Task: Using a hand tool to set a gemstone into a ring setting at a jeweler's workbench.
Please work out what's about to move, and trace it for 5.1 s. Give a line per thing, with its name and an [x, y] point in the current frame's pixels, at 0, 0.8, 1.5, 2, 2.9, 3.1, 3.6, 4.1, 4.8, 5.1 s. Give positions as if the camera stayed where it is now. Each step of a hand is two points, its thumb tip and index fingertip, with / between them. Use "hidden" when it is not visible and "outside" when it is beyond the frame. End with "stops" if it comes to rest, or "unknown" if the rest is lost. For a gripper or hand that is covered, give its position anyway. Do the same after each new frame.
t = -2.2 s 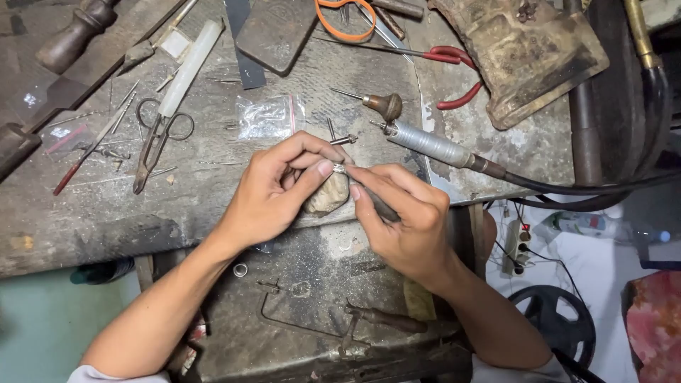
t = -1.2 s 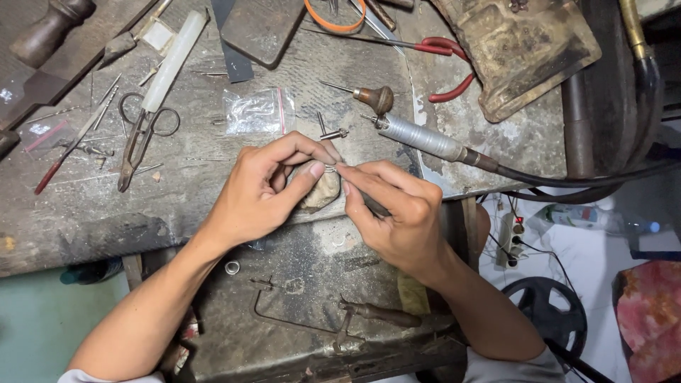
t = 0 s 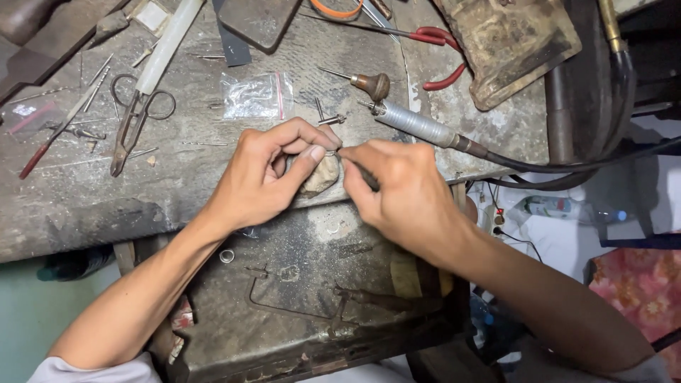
setting tool with dark rounded handle: [367, 176] [365, 180] [360, 181] [372, 176] [366, 178] [365, 179] [348, 175] [356, 178] [367, 182] [372, 184]
right hand: [347, 163]/[335, 156] [345, 164]/[337, 156] [344, 168]/[337, 160] [347, 163]/[338, 163] [348, 167]/[346, 156] [346, 165]/[346, 164] [347, 169]/[350, 169] [343, 163]/[345, 169] [339, 162]/[357, 180] [342, 168]/[347, 176]

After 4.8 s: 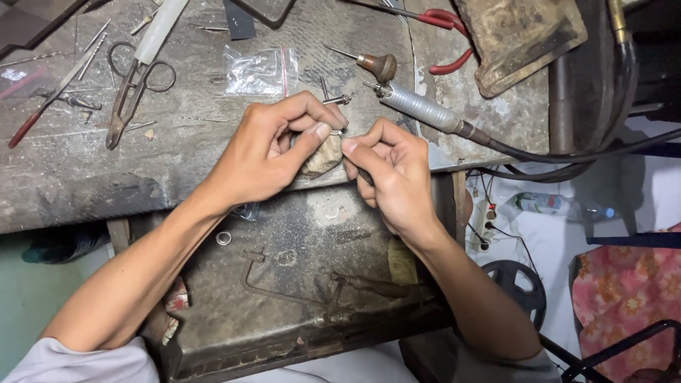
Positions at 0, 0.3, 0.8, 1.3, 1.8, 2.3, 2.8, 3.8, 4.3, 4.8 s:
left hand: [328, 130]/[338, 127] [327, 125]/[340, 126] [326, 123]/[339, 126] [326, 118]/[339, 120] [324, 116]/[334, 118] [324, 124]/[336, 122] [331, 122]/[343, 113] [336, 132]/[342, 96] [332, 137]/[337, 129] [332, 139]/[342, 122]
right hand: [345, 141]/[362, 160] [348, 148]/[353, 156] [344, 158]/[348, 137] [345, 154]/[345, 126] [344, 152]/[344, 124] [343, 154]/[343, 126] [349, 150]/[349, 121] [354, 154]/[361, 124] [349, 154]/[347, 130] [348, 152]/[348, 130]

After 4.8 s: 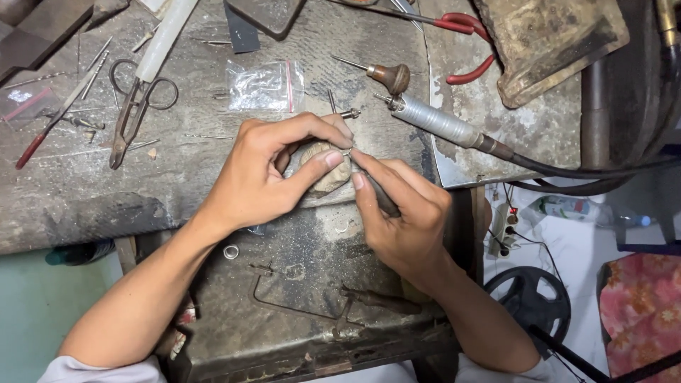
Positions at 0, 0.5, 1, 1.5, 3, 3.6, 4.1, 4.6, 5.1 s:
left hand: [338, 160]/[348, 142] [335, 155]/[344, 148] [335, 154]/[344, 147] [337, 154]/[343, 150] [335, 155]/[341, 151] stops

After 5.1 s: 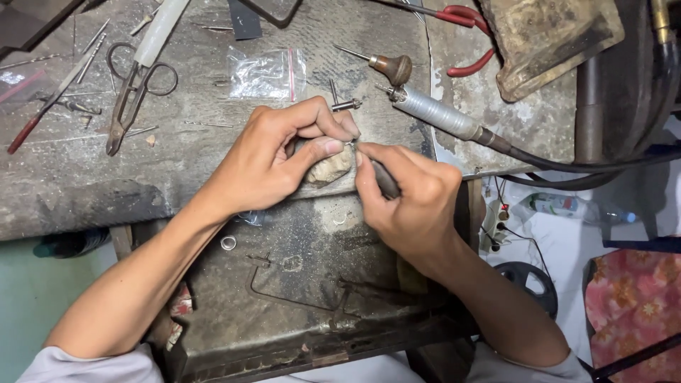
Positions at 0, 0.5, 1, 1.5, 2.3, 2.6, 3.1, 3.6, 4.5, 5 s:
setting tool with dark rounded handle: [383, 178] [380, 180] [391, 173] [391, 173] [381, 174] [378, 173] [375, 164] [384, 178] [404, 166] [417, 159]
right hand: [363, 155]/[360, 150] [364, 157]/[360, 148] [362, 154]/[359, 150] [362, 154]/[357, 149] [359, 152]/[367, 150] [368, 149]/[387, 171] [361, 145]/[368, 151] [361, 152]/[360, 143] [362, 122]/[382, 159] [392, 138]/[413, 153]

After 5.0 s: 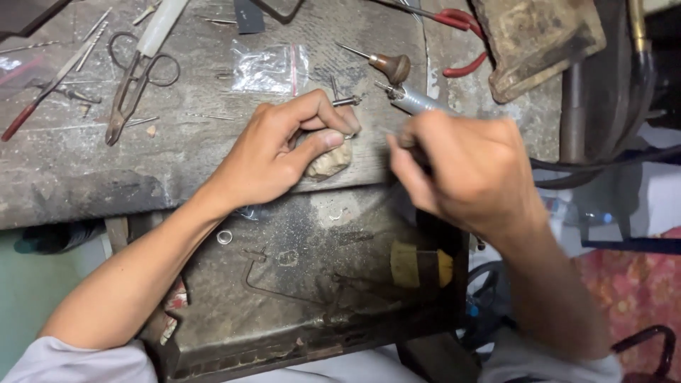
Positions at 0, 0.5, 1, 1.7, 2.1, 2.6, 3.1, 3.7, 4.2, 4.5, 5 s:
setting tool with dark rounded handle: [416, 152] [411, 185] [401, 180] [383, 179] [381, 180] [381, 180] [380, 176] [386, 172] [379, 179] [385, 172] [383, 172]
right hand: [393, 132]/[412, 146] [395, 154]/[384, 145] [384, 165]/[393, 134] [362, 157]/[357, 138] [362, 155]/[355, 139] [360, 153]/[354, 137] [363, 153]/[354, 137] [363, 151]/[356, 145] stops

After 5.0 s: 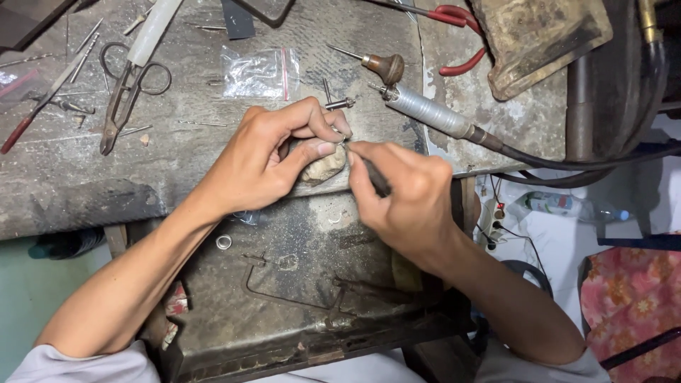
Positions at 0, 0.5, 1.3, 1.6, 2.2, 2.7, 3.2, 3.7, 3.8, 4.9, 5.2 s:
setting tool with dark rounded handle: [376, 177] [374, 178] [382, 160] [384, 149] [388, 184] [382, 178] [382, 175] [383, 176] [383, 176] [385, 170] [386, 171]
right hand: [355, 156]/[350, 147] [358, 155]/[350, 148] [360, 148]/[355, 146] [361, 144]/[380, 154] [364, 162]/[357, 147] [356, 151]/[349, 137] stops

